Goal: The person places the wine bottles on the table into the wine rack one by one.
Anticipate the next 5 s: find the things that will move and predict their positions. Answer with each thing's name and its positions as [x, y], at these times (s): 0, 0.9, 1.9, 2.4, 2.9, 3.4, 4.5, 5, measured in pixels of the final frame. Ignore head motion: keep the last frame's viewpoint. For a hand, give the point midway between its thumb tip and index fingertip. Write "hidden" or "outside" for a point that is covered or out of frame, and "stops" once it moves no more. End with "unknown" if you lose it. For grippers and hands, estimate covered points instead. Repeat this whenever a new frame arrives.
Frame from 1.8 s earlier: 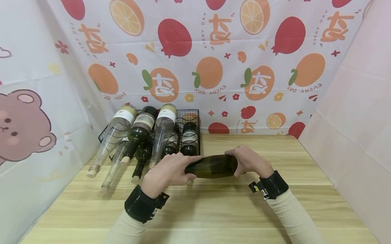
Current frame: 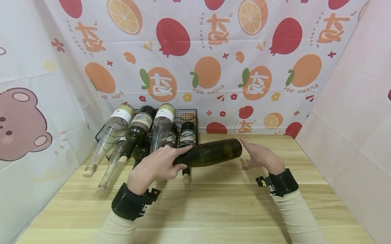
dark green wine bottle with white label: [206, 155] [199, 135] [188, 127] [186, 124] [184, 124] [182, 126] [186, 127] [186, 126]
left hand: [180, 158] [176, 143] [169, 137] [168, 134] [167, 136] [165, 137] [174, 138] [176, 136]
right hand: [231, 153] [230, 155] [230, 154] [229, 155] [228, 158] stops

